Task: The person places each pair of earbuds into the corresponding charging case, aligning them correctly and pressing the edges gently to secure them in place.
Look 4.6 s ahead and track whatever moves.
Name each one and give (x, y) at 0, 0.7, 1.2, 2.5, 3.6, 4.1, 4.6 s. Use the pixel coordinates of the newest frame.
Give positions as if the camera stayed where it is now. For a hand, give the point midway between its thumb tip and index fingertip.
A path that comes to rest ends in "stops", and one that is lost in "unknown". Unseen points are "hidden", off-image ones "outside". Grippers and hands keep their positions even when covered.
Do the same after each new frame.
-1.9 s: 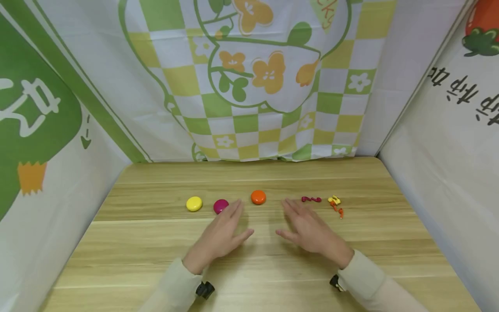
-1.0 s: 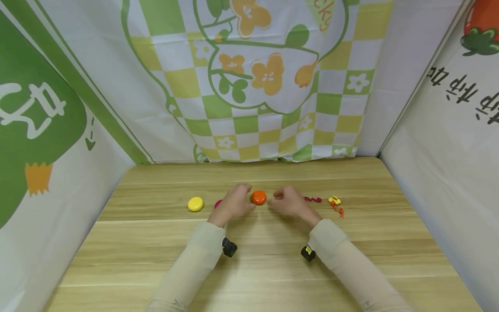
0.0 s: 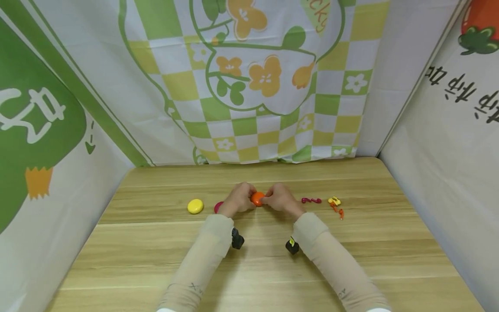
orange charging case: (258, 198) (261, 195) (266, 195) (267, 222) stops
left hand: (249, 200) (254, 197) (258, 197) (263, 222) stops
right hand: (257, 200) (258, 192) (262, 193) (261, 217) (263, 216) (263, 215) (264, 212)

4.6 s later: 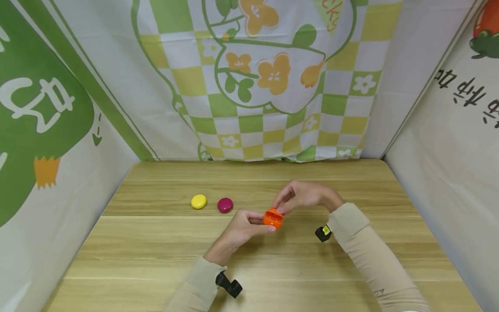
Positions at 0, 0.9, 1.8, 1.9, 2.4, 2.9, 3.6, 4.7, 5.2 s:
right hand: (268, 210) (271, 210) (289, 198) (293, 196) (321, 198) (335, 204) (336, 209) stops

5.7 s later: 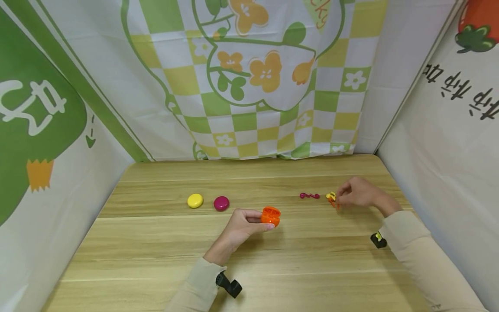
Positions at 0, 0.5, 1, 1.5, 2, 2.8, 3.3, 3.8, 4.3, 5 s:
orange earbud: (338, 205) (333, 196) (328, 191) (319, 189) (309, 188) (291, 194) (279, 200) (270, 204) (266, 208) (265, 212)
right hand: (328, 200) (326, 194) (319, 190) (312, 188) (303, 188) (285, 194) (272, 199) (264, 204) (262, 207) (258, 211)

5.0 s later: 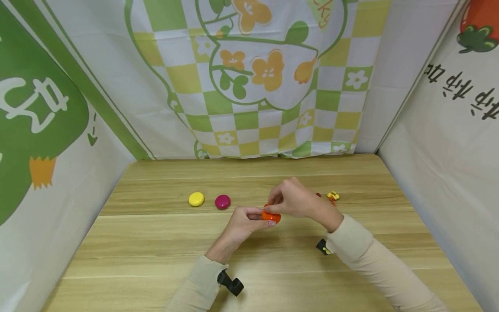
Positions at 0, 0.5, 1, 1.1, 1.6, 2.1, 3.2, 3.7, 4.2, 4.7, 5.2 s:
right hand: (260, 209) (259, 209) (261, 207) (264, 203) (289, 187) (306, 187) (321, 197) stops

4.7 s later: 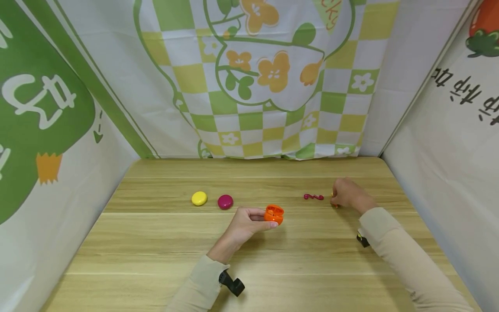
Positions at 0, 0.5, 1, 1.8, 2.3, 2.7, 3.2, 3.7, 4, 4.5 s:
orange earbud: hidden hidden hidden hidden hidden (306, 185) (295, 189) (287, 196) (281, 202) (277, 205)
right hand: (326, 201) (324, 201) (322, 198) (311, 191) (303, 190) (297, 188) (286, 188) (277, 194) (272, 198) (270, 201)

